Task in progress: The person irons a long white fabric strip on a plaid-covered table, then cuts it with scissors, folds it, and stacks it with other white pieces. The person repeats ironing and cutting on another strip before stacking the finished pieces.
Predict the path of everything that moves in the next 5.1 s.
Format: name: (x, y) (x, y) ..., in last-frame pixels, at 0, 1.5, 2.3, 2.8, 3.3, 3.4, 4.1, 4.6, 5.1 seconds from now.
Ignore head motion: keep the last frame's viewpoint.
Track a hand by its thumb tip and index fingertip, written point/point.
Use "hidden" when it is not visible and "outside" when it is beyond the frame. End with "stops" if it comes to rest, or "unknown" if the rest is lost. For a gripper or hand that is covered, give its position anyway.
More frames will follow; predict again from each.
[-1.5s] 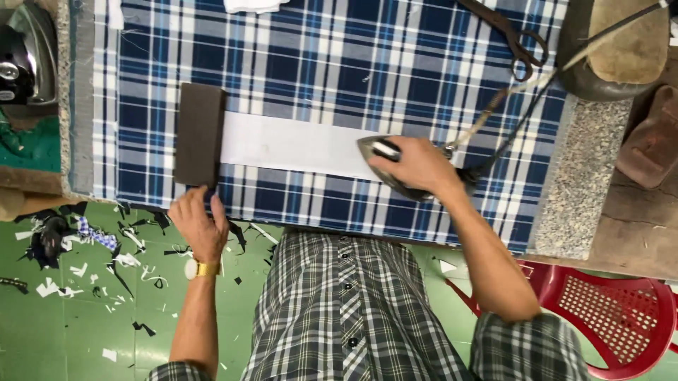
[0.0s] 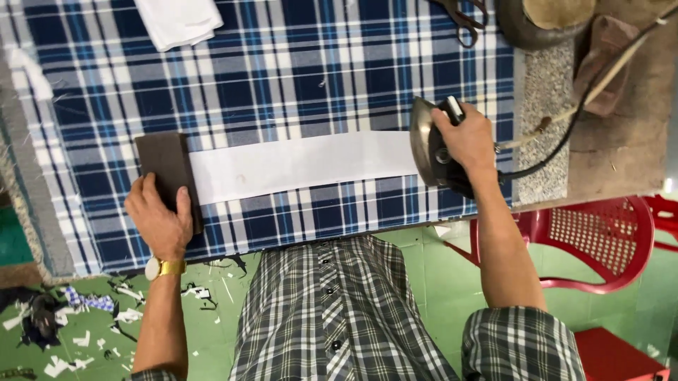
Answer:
steam iron with black handle: (440, 146) (162, 183) (350, 158) (439, 146) (439, 147) (437, 147) (352, 165) (304, 169) (442, 151)
dark brown rectangular block: (167, 180) (62, 280) (196, 158) (190, 159) (327, 144) (347, 147) (162, 163) (167, 162) (169, 165)
left hand: (184, 187)/(152, 172) (99, 280)/(52, 289) (222, 184)/(195, 161) (219, 180)/(190, 158) (332, 177)/(326, 151) (348, 182)/(346, 154) (191, 184)/(163, 163) (199, 183)/(171, 163) (208, 183)/(179, 164)
right hand: (432, 110)/(448, 111) (74, 194)/(111, 180) (328, 140)/(346, 140) (432, 110)/(446, 122) (429, 113)/(445, 121) (432, 112)/(449, 121) (307, 169)/(324, 158) (260, 168)/(276, 162) (437, 123)/(451, 127)

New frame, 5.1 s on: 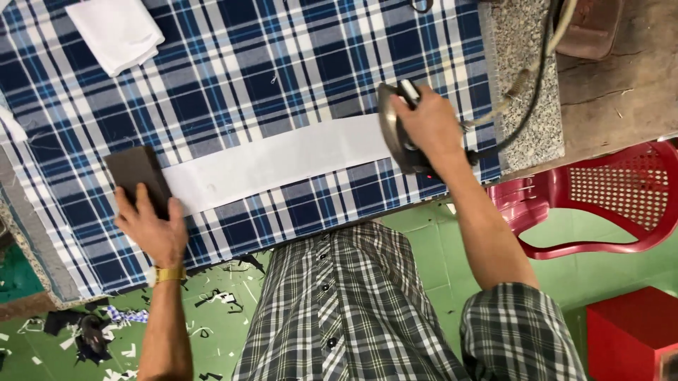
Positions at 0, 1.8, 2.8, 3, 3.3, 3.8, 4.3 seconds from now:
steam iron with black handle: (408, 129) outside (597, 0) stops
dark brown rectangular block: (140, 185) (340, 93) (227, 56) stops
large tailor's scissors: (422, 5) (422, 5) outside (417, 30) (402, 152) (377, 209) (372, 216)
left hand: (177, 198)/(146, 184) (351, 121)/(350, 85) (223, 239)/(199, 238) (192, 214)/(162, 211) (175, 195)/(149, 186) stops
right hand: (392, 100)/(412, 102) outside (415, 23)/outside (421, 76)/(430, 47) (409, 176)/(400, 170) (382, 236)/(374, 231) (372, 249)/(376, 234)

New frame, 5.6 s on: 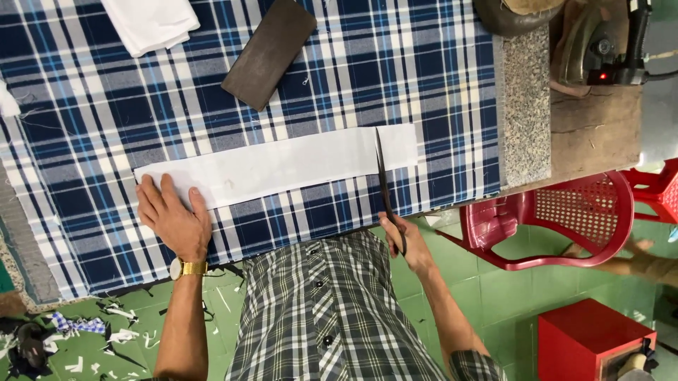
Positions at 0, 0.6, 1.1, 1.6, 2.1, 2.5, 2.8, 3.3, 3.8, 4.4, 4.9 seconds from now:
large tailor's scissors: (386, 197) (429, 87) (442, 61) stops
long white fabric strip: (278, 166) (278, 166) (278, 166) (278, 166) (278, 166) (278, 166) (278, 166) (278, 166) (266, 165) (322, 154) (324, 155)
small white fabric offcut: hidden hidden (403, 143) (489, 188) hidden hidden hidden hidden hidden hidden hidden
left hand: (194, 189)/(166, 177) (197, 190)/(169, 178) (146, 245)/(127, 245) (166, 206)/(145, 207) (168, 203)/(153, 206) (169, 202)/(154, 205) (167, 203)/(153, 205) (168, 202)/(155, 205) (168, 202)/(162, 209) (334, 174)/(322, 171) (289, 167)/(282, 172)
right hand: (382, 220)/(378, 224) (422, 125)/(434, 114) (416, 147)/(429, 137) (513, 198)/(515, 190) (447, 181)/(447, 175) (343, 179)/(340, 175) (328, 177)/(331, 179) (349, 163)/(353, 168) (395, 158)/(393, 156) (383, 162)/(382, 154) (385, 166)/(383, 158)

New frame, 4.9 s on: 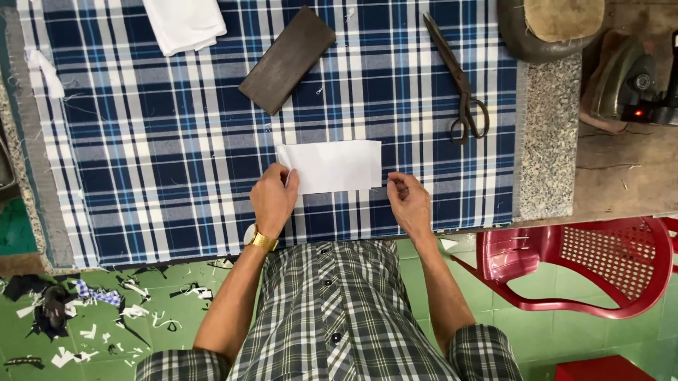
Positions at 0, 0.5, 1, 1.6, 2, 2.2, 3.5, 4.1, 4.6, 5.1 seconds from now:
large tailor's scissors: (462, 85) (462, 85) (462, 85) (462, 85) (461, 82) (459, 84) (401, 200) (403, 201) (398, 187) (397, 172)
long white fabric strip: (331, 166) (329, 164) (258, 169) (301, 147) stops
left hand: (294, 174)/(287, 178) (283, 171)/(281, 179) (208, 189)/(210, 197) (300, 170)/(287, 168) (286, 169)/(273, 149) (285, 171)/(270, 150) (316, 179)/(311, 165) stops
right hand: (390, 184)/(389, 176) (383, 176)/(386, 179) (306, 170)/(311, 167) (406, 137)/(409, 130) (465, 127)/(467, 113) (460, 132)/(466, 113) (400, 234)/(408, 223) (399, 230)/(403, 221) (394, 217)/(397, 212) (390, 199)/(392, 199)

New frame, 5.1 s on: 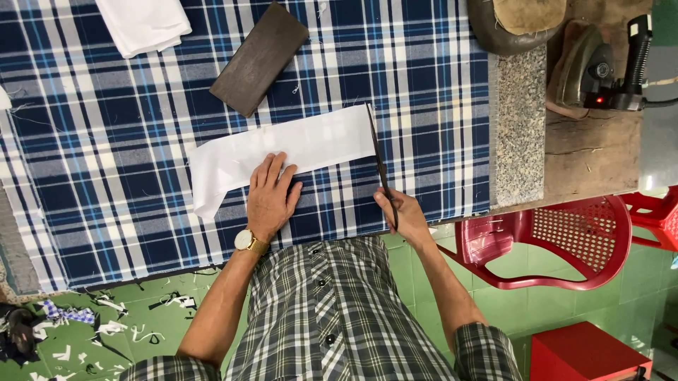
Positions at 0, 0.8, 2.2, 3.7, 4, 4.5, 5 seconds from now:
large tailor's scissors: (381, 169) (432, 84) (438, 94) stops
long white fabric strip: (281, 145) (273, 152) (273, 139) (291, 155) (309, 154) stops
left hand: (301, 182)/(295, 166) (223, 206)/(206, 198) (150, 173)/(154, 166) (224, 169)/(224, 165) (351, 164)/(346, 152) (273, 168)/(252, 163) (265, 169)/(262, 167)
right hand: (375, 196)/(377, 196) (427, 127)/(433, 115) (381, 128)/(380, 125) (376, 159)/(377, 152) (369, 161)/(370, 154) (363, 166)/(370, 159) (353, 164)/(360, 155)

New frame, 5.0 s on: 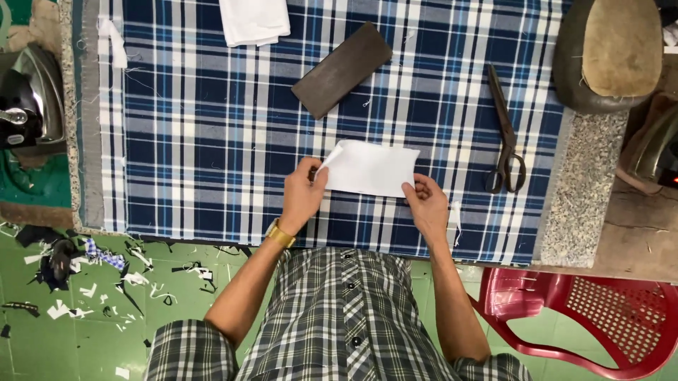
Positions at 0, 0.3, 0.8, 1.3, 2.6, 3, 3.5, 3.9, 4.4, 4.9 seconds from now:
long white fabric strip: (369, 169) (317, 125) outside (267, 11) hidden hidden hidden hidden hidden hidden
stack of folded white fabric pieces: (254, 21) (254, 21) (254, 21) (261, 12) (239, 79) (240, 81) (247, 86) (249, 99) (254, 100) (255, 110)
left hand: (326, 169)/(323, 167) (274, 112)/(272, 110) outside outside/(225, 16) (230, 90)/(219, 73) (237, 91)/(211, 71) (240, 95)/(233, 85) (243, 103)/(236, 100) (251, 105)/(246, 105) (251, 113)/(245, 116)
right hand: (405, 184)/(413, 177) (357, 137)/(362, 125) (257, 5)/outside (446, 67)/(446, 57) (363, 138)/(361, 128) stops

